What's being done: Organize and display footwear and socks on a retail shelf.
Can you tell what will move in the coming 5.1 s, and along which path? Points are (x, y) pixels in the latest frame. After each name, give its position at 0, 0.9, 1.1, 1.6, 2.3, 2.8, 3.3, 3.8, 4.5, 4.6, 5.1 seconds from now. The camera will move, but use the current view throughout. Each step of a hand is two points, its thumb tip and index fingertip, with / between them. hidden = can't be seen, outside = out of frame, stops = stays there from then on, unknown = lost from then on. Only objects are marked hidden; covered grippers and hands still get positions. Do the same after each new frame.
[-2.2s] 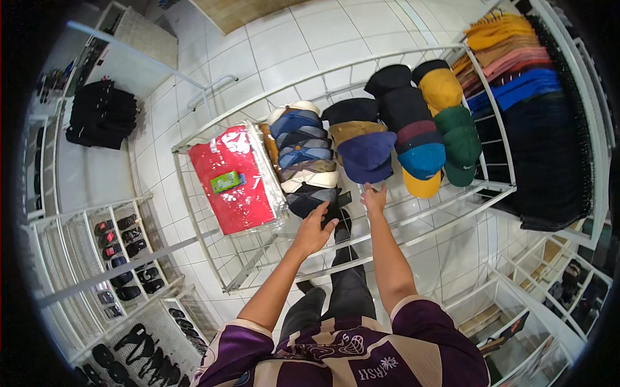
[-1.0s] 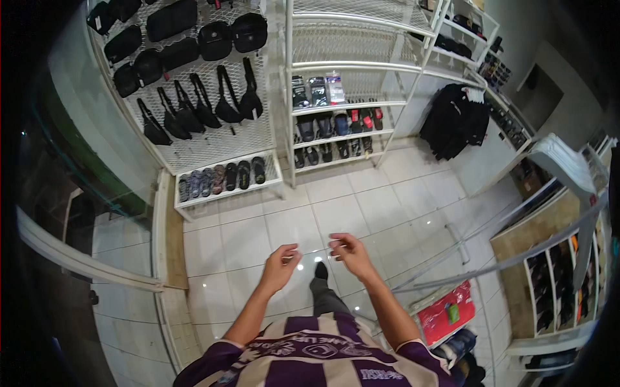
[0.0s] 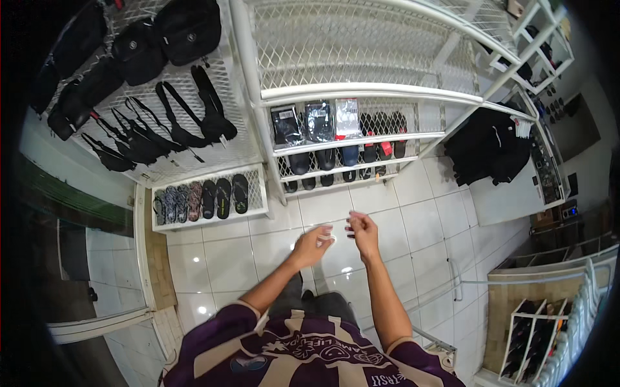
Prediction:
white sock pack with blue and red label: (347, 119) (348, 110) (346, 109) (359, 120) (377, 145) (434, 223) outside outside outside outside outside
left hand: (333, 240)/(331, 228) (326, 154)/(318, 138) (324, 157)/(317, 141) (324, 157)/(317, 141) (357, 180)/(350, 168) (389, 234)/(390, 216) (398, 355)/(407, 344) outside outside outside outside/(417, 385)
right hand: (351, 218)/(350, 213) (345, 135)/(357, 126) (341, 131)/(353, 128) (360, 134)/(364, 135) (373, 178)/(375, 178) (399, 251)/(408, 241) (377, 375)/(387, 373) outside outside outside outside

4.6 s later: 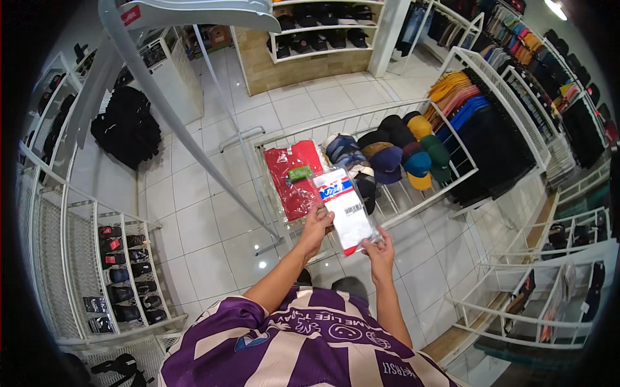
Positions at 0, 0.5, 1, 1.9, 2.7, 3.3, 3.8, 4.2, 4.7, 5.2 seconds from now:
white sock pack with blue and red label: (346, 210) (330, 172) (292, 152) stops
left hand: (333, 214)/(329, 204) (302, 187)/(294, 186) (277, 169)/(267, 171) (295, 275)/(285, 272) (221, 364)/(217, 361) (147, 329)/(146, 328) (121, 307)/(120, 308) (118, 305)/(115, 309) (118, 305)/(115, 308) (103, 299)/(105, 293)
right hand: (365, 240)/(373, 229) (349, 187)/(351, 180) (310, 158)/(314, 150) (301, 246)/(296, 238) (205, 337)/(201, 334) (138, 310)/(137, 308) (114, 299)/(114, 296) (115, 298)/(109, 286) (110, 295)/(109, 289) (112, 285)/(113, 282)

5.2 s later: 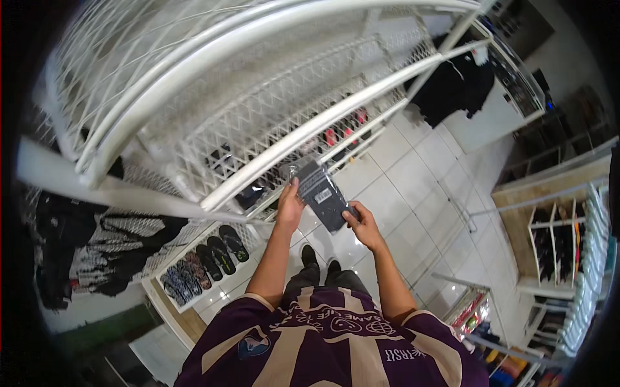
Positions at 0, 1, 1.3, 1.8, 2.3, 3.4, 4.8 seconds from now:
gray sock pack: (323, 196) (454, 360) (449, 383) (463, 376) (476, 337) (484, 310) hidden
left hand: (296, 181)/(303, 178) (443, 341)/(439, 337) (442, 373)/(441, 368) (458, 365)/(459, 353) (469, 326)/(467, 323) (460, 336)/(465, 325) (320, 312)/(309, 304)
right hand: (344, 213)/(344, 208) (448, 361)/(454, 354) (442, 383)/(440, 381) (448, 383)/(452, 382) (469, 344)/(474, 341) (469, 331)/(473, 330) (332, 291)/(328, 283)

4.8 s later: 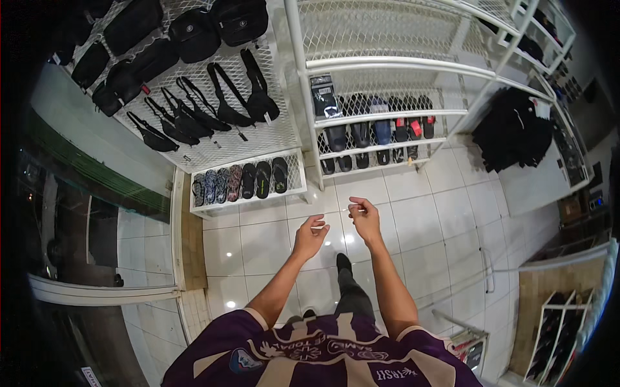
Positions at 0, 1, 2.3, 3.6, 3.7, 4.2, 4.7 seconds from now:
black sock pack: (325, 98) (332, 102) (390, 333) (476, 357) stops
left hand: (328, 227)/(322, 217) (323, 134)/(322, 118) (370, 310)/(371, 300) (468, 347)/(479, 340) (461, 349)/(473, 343) (429, 379)/(441, 371) (392, 352)/(401, 343)
right hand: (351, 207)/(351, 200) (334, 117)/(343, 114) (395, 352)/(410, 346) (463, 363)/(468, 365) (462, 362)/(468, 365) (434, 381)/(437, 380) (413, 372)/(419, 368)

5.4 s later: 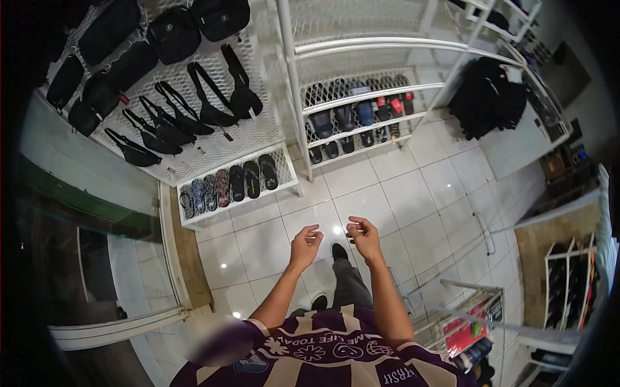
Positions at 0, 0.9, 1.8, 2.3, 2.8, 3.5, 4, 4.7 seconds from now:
black slide sandal with white logo: (321, 121) (319, 111) (326, 137) (367, 199) (448, 349) outside outside outside
left hand: (321, 236)/(318, 227) (320, 152)/(313, 142) (328, 178)/(326, 176) (352, 241)/(350, 232) (401, 346)/(406, 336) outside/(442, 385) (442, 377)/(443, 377) (444, 373)/(444, 368)
right hand: (349, 229)/(350, 220) (326, 145)/(333, 136) (340, 172)/(341, 166) (363, 248)/(372, 237) (400, 353)/(409, 347) outside (436, 382)/(434, 381) (437, 386)/(437, 381)

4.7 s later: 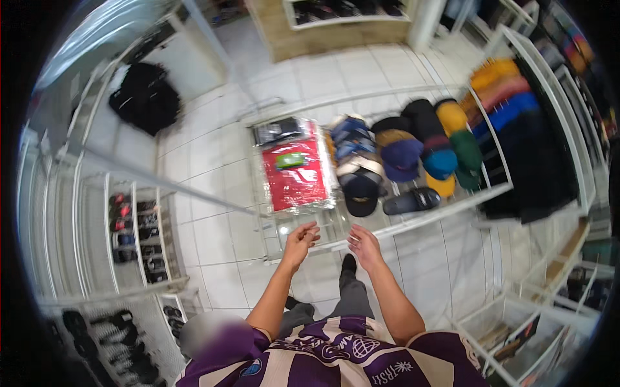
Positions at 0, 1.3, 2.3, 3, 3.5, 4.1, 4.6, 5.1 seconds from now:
black slide sandal with patterned strap: (124, 255) (124, 255) (124, 257) (129, 270) (144, 289) (219, 260) (399, 194) (407, 186)
left hand: (312, 230)/(313, 224) (164, 294)/(165, 291) (143, 259)/(142, 260) (149, 272)/(152, 274) (177, 298)/(178, 298) (229, 287)/(229, 278) (361, 214)/(358, 200) (372, 207)/(374, 199)
right hand: (353, 230)/(350, 226) (154, 270)/(155, 270) (142, 251)/(141, 247) (151, 264)/(151, 261) (180, 291)/(179, 285) (245, 286)/(253, 275) (374, 219)/(376, 219) (386, 206)/(392, 208)

